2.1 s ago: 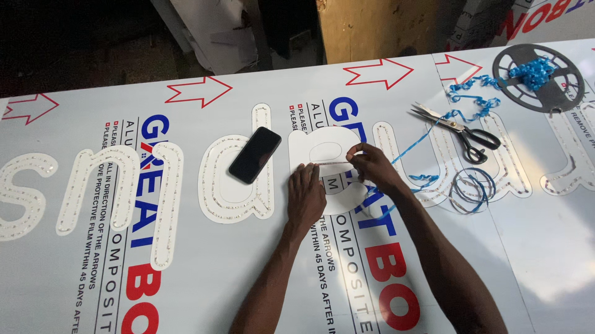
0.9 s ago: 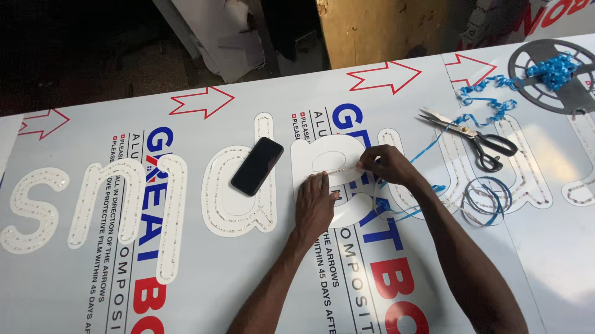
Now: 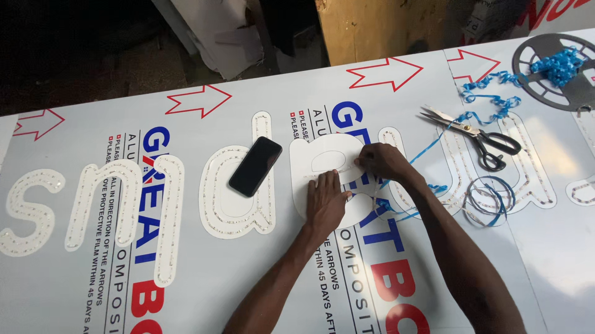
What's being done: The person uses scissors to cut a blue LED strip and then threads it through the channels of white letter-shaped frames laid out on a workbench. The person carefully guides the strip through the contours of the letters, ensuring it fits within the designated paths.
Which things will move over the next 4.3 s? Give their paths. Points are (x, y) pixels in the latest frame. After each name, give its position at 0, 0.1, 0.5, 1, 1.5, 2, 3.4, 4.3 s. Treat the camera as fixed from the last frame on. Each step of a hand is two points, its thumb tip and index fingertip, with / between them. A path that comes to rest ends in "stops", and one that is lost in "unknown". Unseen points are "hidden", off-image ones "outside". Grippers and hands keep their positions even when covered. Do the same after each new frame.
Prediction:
white LED strip with blue backing: (418, 206) (420, 206) (418, 205) (417, 203) (420, 203) (421, 198) (421, 197) (422, 184)
curly blue backing tape: (409, 199) (409, 199) (409, 199) (409, 199) (409, 199) (407, 188) (414, 173) (414, 173)
left hand: (352, 191)/(336, 173) (355, 192)/(339, 174) (363, 194)/(343, 174) (367, 192)/(346, 172) (369, 191)/(351, 167) (353, 175)/(351, 168) (351, 175)/(353, 167) (356, 146)/(356, 143)
right hand: (359, 162)/(358, 162) (359, 161)/(358, 161) (359, 161)/(358, 160) (358, 161)/(357, 160) (355, 161)/(360, 151) (368, 155)/(370, 157) (356, 149)/(354, 145) (397, 124)/(392, 102)

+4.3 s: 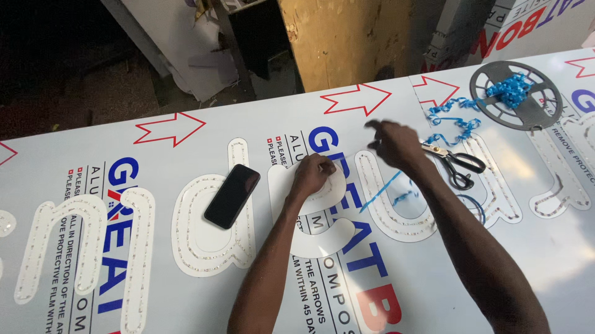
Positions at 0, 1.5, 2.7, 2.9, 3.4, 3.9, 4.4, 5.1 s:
white LED strip with blue backing: (400, 204) (402, 201) (394, 196) (393, 194) (381, 182) (371, 179) (369, 186) (336, 176)
curly blue backing tape: (389, 193) (375, 174) (365, 170) (364, 170) (325, 155) (311, 160) (294, 156) (246, 164)
left hand: (334, 168)/(333, 166) (326, 161)/(326, 161) (314, 157)/(314, 157) (314, 157)/(315, 156) (282, 147)/(284, 146) (276, 158)/(280, 154) (258, 141)/(252, 127) (184, 161)/(176, 156)
right hand: (371, 147)/(365, 126) (328, 200)/(328, 187) (327, 189)/(329, 176) (327, 191)/(326, 176) (328, 190)/(324, 174) (327, 188)/(322, 171) (328, 190)/(323, 174) (328, 190)/(322, 168)

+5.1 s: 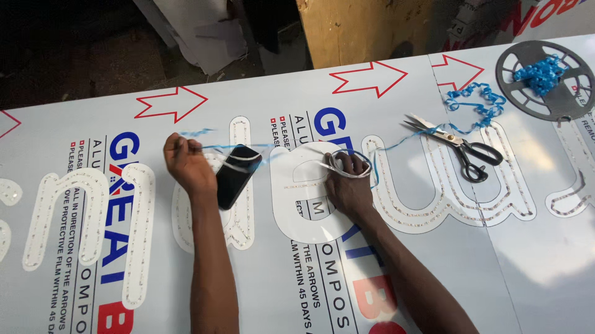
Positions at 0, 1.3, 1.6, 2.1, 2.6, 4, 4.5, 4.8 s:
white LED strip with blue backing: (339, 163) (339, 164) (339, 163) (337, 164) (335, 162) (314, 176) (309, 215) (315, 207)
left hand: (181, 140)/(173, 135) (301, 147)/(304, 147) (299, 151)/(301, 151) (292, 160)/(300, 159) (288, 165)/(298, 164) (279, 168)/(284, 165) (277, 166)/(282, 163) (276, 164)/(280, 163)
right hand: (329, 178)/(325, 154) (324, 173)/(322, 151) (325, 172)/(322, 152) (324, 174)/(317, 152) (325, 176)/(312, 154) (292, 194)/(283, 181) (306, 250)/(291, 254) (316, 174)/(311, 156)

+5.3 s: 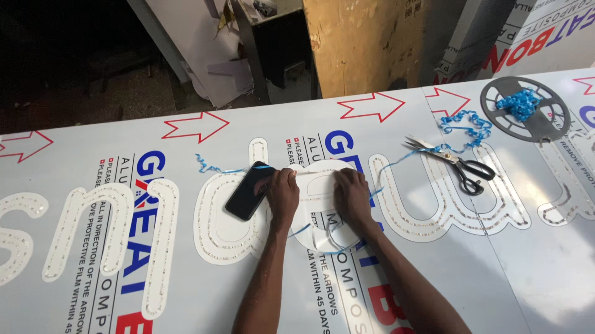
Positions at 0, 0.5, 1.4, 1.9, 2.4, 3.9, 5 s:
white LED strip with blue backing: (325, 221) (333, 225) (333, 226) (333, 225) (337, 225) (334, 229) (327, 229)
right hand: (337, 184)/(333, 176) (337, 185)/(332, 173) (335, 186)/(333, 171) (336, 186)/(333, 174) (336, 187)/(327, 172) (327, 193)/(308, 175) (331, 194)/(314, 174)

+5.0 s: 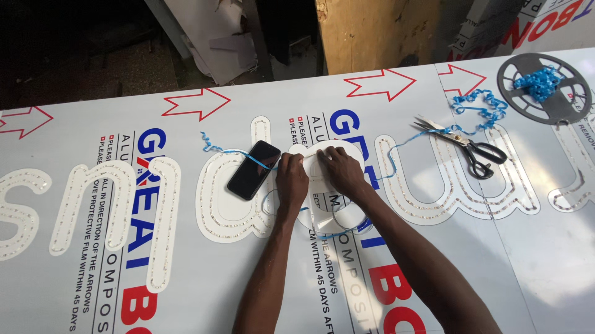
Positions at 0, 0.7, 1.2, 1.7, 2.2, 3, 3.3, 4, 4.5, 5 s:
left hand: (299, 159)/(302, 159) (302, 150)/(305, 149) (301, 148)/(305, 147) (300, 142)/(303, 141) (296, 152)/(300, 148) (298, 158)/(304, 154) (299, 162)/(305, 158) (300, 163)/(304, 161) stops
right hand: (335, 174)/(318, 154) (342, 177)/(334, 145) (348, 168)/(346, 144) (344, 167)/(338, 152) (344, 169)/(336, 151) (338, 166)/(324, 154) (335, 167)/(317, 153) (331, 177)/(310, 156) stops

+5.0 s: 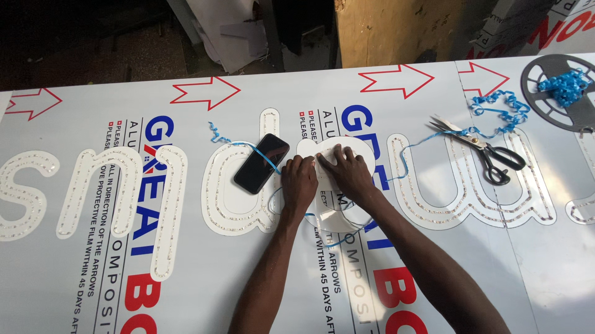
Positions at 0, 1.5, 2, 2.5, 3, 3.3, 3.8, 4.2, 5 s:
curly blue backing tape: (270, 162) (270, 162) (270, 162) (270, 162) (270, 162) (270, 162) (270, 191) (287, 237) (309, 247)
left hand: (313, 161)/(314, 158) (310, 165)/(312, 159) (305, 160)/(308, 155) (312, 167)/(313, 160) (317, 167)/(315, 167) (320, 174)/(314, 167) (312, 197)/(311, 193) (315, 231)/(312, 214) (318, 245)/(316, 225)
right hand: (342, 179)/(318, 158) (339, 177)/(317, 156) (340, 178)/(317, 159) (341, 173)/(317, 158) (336, 171)/(313, 156) (334, 169)/(316, 158) (333, 174)/(315, 158) (327, 193)/(324, 169) (318, 203)/(317, 204)

